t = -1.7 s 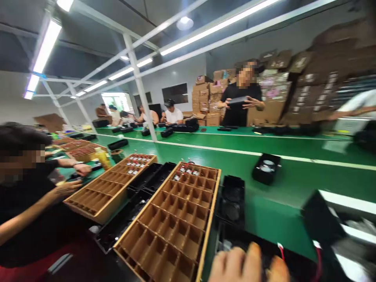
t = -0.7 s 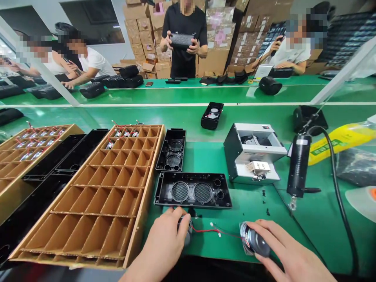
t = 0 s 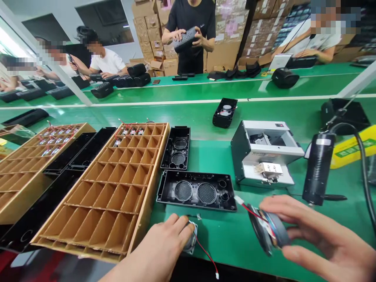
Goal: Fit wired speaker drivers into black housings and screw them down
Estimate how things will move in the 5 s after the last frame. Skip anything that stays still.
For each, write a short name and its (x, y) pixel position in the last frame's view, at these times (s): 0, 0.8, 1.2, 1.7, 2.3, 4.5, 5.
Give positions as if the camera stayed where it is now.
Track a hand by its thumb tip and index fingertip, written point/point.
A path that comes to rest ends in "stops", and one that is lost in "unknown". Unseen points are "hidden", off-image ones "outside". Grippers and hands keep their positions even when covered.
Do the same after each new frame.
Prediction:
round speaker driver with red wire: (189, 237) (183, 190) (185, 191) (186, 191) (186, 191) (195, 197) (195, 197)
round speaker driver with red wire: (231, 217) (206, 191) (204, 189) (202, 187) (201, 188) (214, 193) (214, 193)
black electric screwdriver: (318, 168) (318, 168) (318, 168) (318, 168) (318, 168) (318, 168) (306, 166)
left hand: (176, 254)/(196, 233) (176, 195)/(183, 185) (177, 197)/(183, 191) (182, 193)/(187, 190) (182, 192)/(188, 191) (188, 213)/(203, 188) (187, 200)/(207, 184)

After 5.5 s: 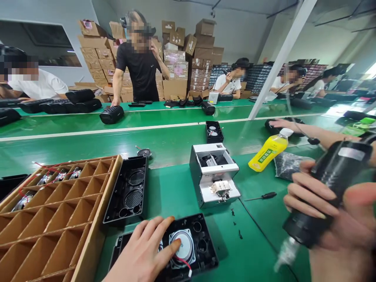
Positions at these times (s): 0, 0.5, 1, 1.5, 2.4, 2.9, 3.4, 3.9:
black electric screwdriver: (250, 175) (274, 159) (237, 180) (173, 217) (179, 200) (185, 195) (182, 192) (229, 181)
left hand: (154, 256)/(179, 241) (154, 278)/(178, 242) outside/(180, 243) outside/(180, 246) (168, 281)/(181, 243) (166, 280)/(180, 243) (166, 280)/(182, 242) outside/(178, 248)

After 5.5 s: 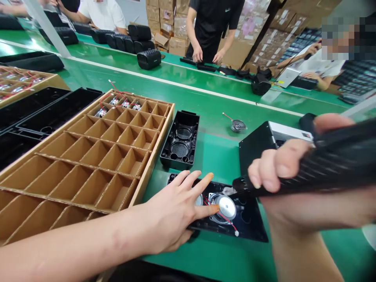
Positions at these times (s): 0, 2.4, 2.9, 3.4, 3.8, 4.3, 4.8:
black electric screwdriver: (320, 164) outside outside outside (282, 124) (263, 132) (239, 140)

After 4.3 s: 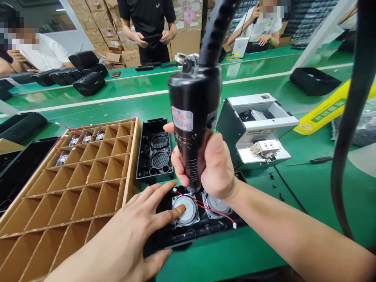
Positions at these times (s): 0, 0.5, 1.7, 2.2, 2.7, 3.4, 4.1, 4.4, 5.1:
black plastic speaker housing: (202, 211) (201, 211) (213, 208) (213, 208) (209, 212) (204, 215) (206, 215) (207, 215) (214, 208)
black electric screwdriver: (194, 125) (175, 143) outside hidden hidden (168, 144) (157, 156) (156, 160) outside
left hand: (160, 242)/(185, 212) (161, 239)/(185, 210) (172, 240)/(185, 206) (160, 247)/(187, 209) (166, 256)/(191, 213) (171, 254)/(193, 214) (171, 253)/(193, 214) (172, 254)/(193, 215) (187, 251)/(209, 207)
right hand: (217, 131)/(177, 152) (197, 165)/(168, 168) unknown

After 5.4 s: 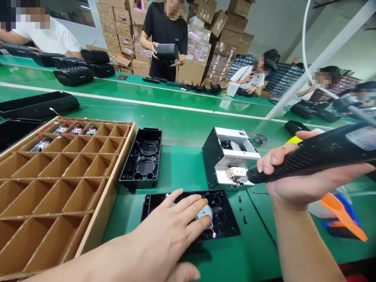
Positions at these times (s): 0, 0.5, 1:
black electric screwdriver: (320, 153) (314, 177) (306, 207)
left hand: (202, 278)/(212, 224) (210, 256)/(212, 229) (196, 247)/(208, 222)

